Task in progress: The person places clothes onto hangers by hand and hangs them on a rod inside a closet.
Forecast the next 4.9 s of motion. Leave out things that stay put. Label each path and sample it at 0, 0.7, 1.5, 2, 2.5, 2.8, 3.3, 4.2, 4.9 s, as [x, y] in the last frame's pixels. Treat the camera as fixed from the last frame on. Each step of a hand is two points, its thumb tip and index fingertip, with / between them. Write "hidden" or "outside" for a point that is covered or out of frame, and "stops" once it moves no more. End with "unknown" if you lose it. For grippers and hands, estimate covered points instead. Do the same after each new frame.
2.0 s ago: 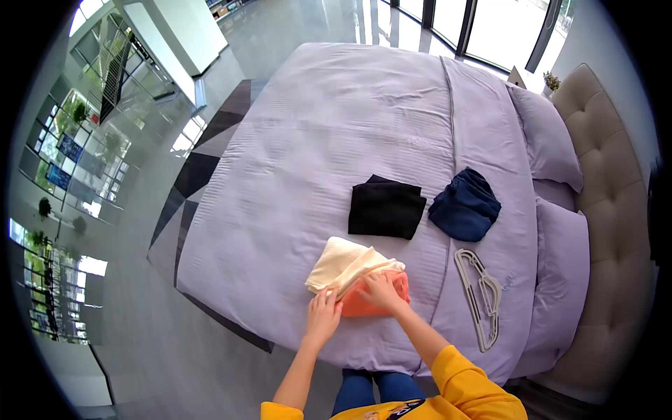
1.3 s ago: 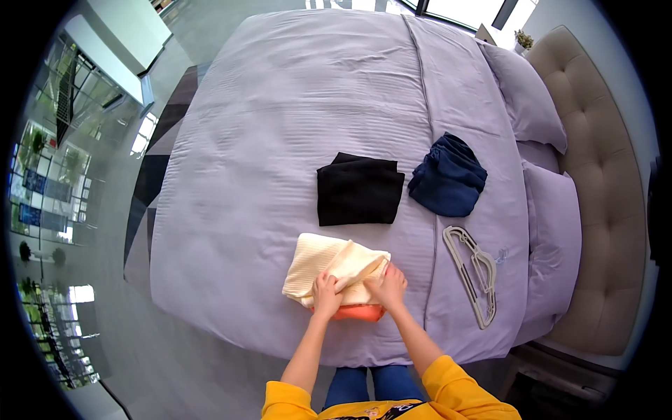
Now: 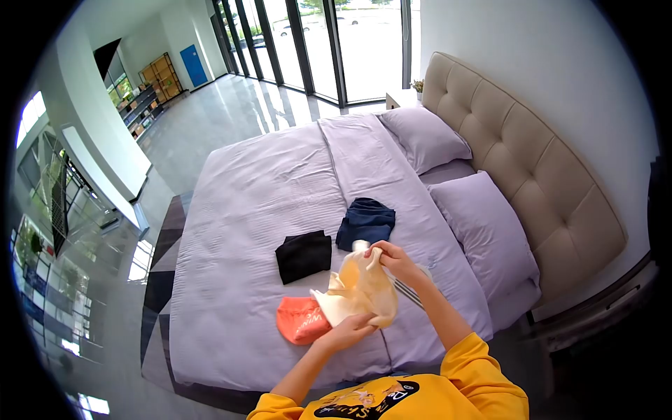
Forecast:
cream knit cardigan: [360, 291] [408, 288] [398, 304] [404, 301] [403, 282] [398, 279] [398, 280] [384, 297] [383, 310]
white hanger with metal hook: [412, 293] [412, 293] [412, 293] [412, 293] [412, 293] [409, 282] [414, 277] [442, 250] [411, 267]
left hand: [376, 329]/[380, 319] [401, 239]/[394, 238] [363, 277]/[355, 263] [367, 287]/[371, 280] [365, 280]/[367, 275] [361, 279]/[363, 274] [362, 267]/[363, 261] [340, 253]/[356, 233] [335, 253]/[351, 233]
right hand: [375, 254]/[368, 253] [400, 278]/[393, 251] [381, 267]/[375, 274] [407, 256]/[404, 267] [424, 275]/[430, 272] [429, 287]/[436, 284] [434, 275]/[438, 276] [468, 251]/[482, 254] [436, 272]/[453, 273]

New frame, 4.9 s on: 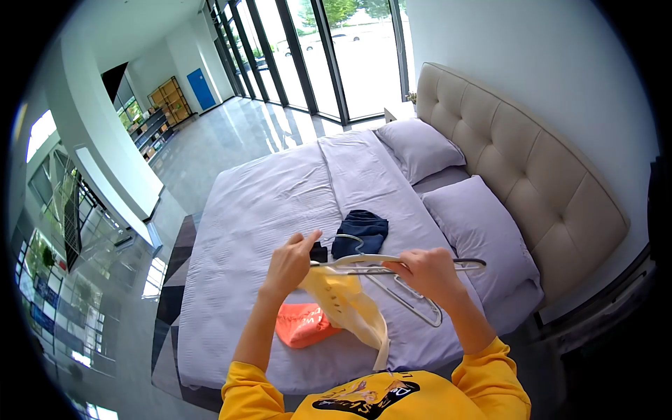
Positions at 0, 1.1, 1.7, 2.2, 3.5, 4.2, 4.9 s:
cream knit cardigan: [348, 304] [341, 308] [336, 293] [324, 282] [331, 277] [326, 276] [326, 274]
white hanger with metal hook: [368, 264] [354, 274] [357, 250] [363, 200] [341, 225] [327, 221] [303, 235]
left hand: [303, 252]/[317, 235] [286, 272]/[288, 265] [317, 254]/[313, 244] [303, 227]/[291, 229] [283, 245]/[278, 246] [281, 237]/[277, 239] [294, 232]/[279, 214]
right hand: [386, 266]/[407, 268] [372, 274]/[390, 277] [382, 250]/[403, 256] [349, 265]/[356, 256] [411, 200]/[396, 220] [387, 214]/[373, 225] [364, 242]/[361, 231]

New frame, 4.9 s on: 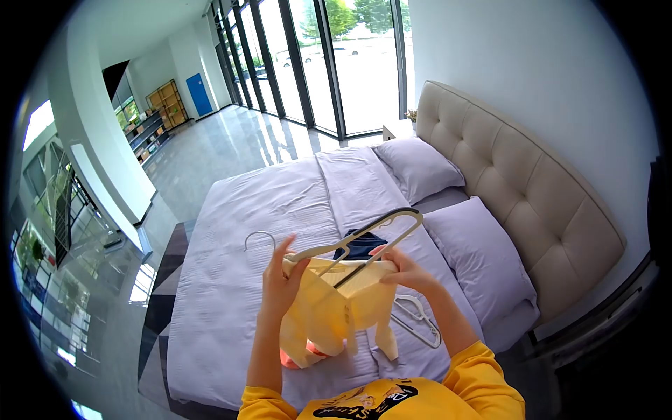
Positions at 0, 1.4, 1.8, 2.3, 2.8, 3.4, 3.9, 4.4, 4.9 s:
cream knit cardigan: [338, 304] [345, 304] [342, 304] [326, 298] [328, 300] [346, 309] [369, 288] [366, 293] [371, 291]
white hanger with metal hook: [315, 262] [320, 271] [316, 270] [299, 252] [292, 259] [336, 266] [378, 240] [387, 246] [389, 240]
left hand: [306, 260]/[291, 240] [318, 271]/[316, 266] [324, 263]/[324, 255] [289, 248]/[292, 238] [285, 251]/[286, 242] [331, 259]/[330, 236] [293, 262]/[292, 262] [295, 262]/[294, 262] [262, 262]/[266, 263]
right hand: [377, 270]/[374, 259] [396, 230]/[396, 227] [366, 254]/[364, 241] [396, 264]/[391, 228] [416, 220]/[410, 223] [341, 259]/[347, 254] [362, 223]/[363, 220] [374, 195]/[371, 219] [392, 187]/[395, 213]

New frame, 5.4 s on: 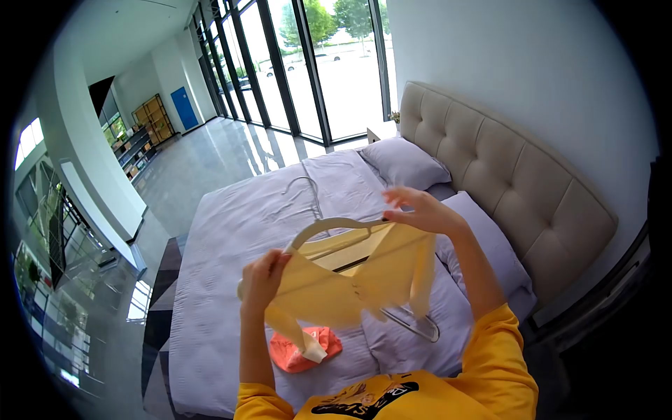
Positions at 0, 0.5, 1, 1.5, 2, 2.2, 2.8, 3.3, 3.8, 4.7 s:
cream knit cardigan: [350, 283] [341, 296] [343, 291] [346, 290] [340, 298] [343, 295] [350, 284] [349, 281] [338, 289] [304, 339]
white hanger with metal hook: [334, 239] [315, 243] [310, 242] [326, 246] [328, 246] [326, 243] [343, 226] [342, 216] [320, 228] [269, 274]
left hand: [287, 257]/[283, 257] [267, 257]/[263, 256] [263, 255]/[259, 254] [283, 259]/[277, 259] [280, 259]/[274, 258] [275, 262]/[268, 260] [257, 258]/[251, 260] [231, 258]/[239, 268] [266, 264]/[254, 261] [206, 322]/[195, 329]
right hand: [386, 210]/[385, 197] [409, 217]/[404, 230] [415, 208]/[414, 220] [390, 219]/[397, 219] [385, 238]/[392, 241] [384, 233]/[394, 229] [402, 226]/[415, 218] [406, 209]/[418, 204] [383, 216]/[399, 206] [431, 205]/[419, 216]

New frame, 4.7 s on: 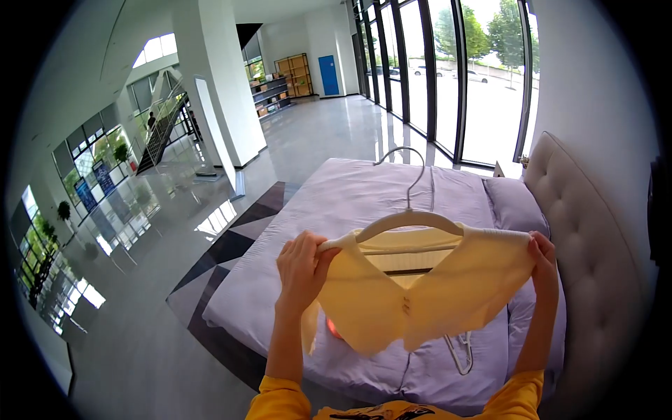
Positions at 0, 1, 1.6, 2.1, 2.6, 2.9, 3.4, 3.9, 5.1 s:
cream knit cardigan: [407, 294] outside hidden hidden hidden hidden hidden hidden hidden
left hand: [338, 246]/[325, 247] [297, 327]/[307, 324] unknown

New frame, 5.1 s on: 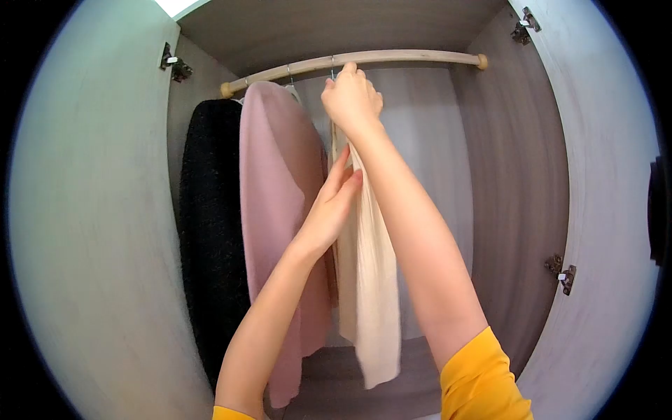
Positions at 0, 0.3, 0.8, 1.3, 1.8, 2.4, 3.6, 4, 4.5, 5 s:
cream knit cardigan: [370, 257] [377, 291] outside outside hidden hidden hidden hidden hidden hidden
white hanger with metal hook: [334, 82] [333, 80] outside hidden hidden hidden hidden hidden hidden hidden
left hand: [360, 172]/[348, 148] [332, 210]/[310, 172] outside/[229, 410] unknown
right hand: [330, 83]/[348, 73] [317, 100]/[350, 61] outside/[278, 353] unknown

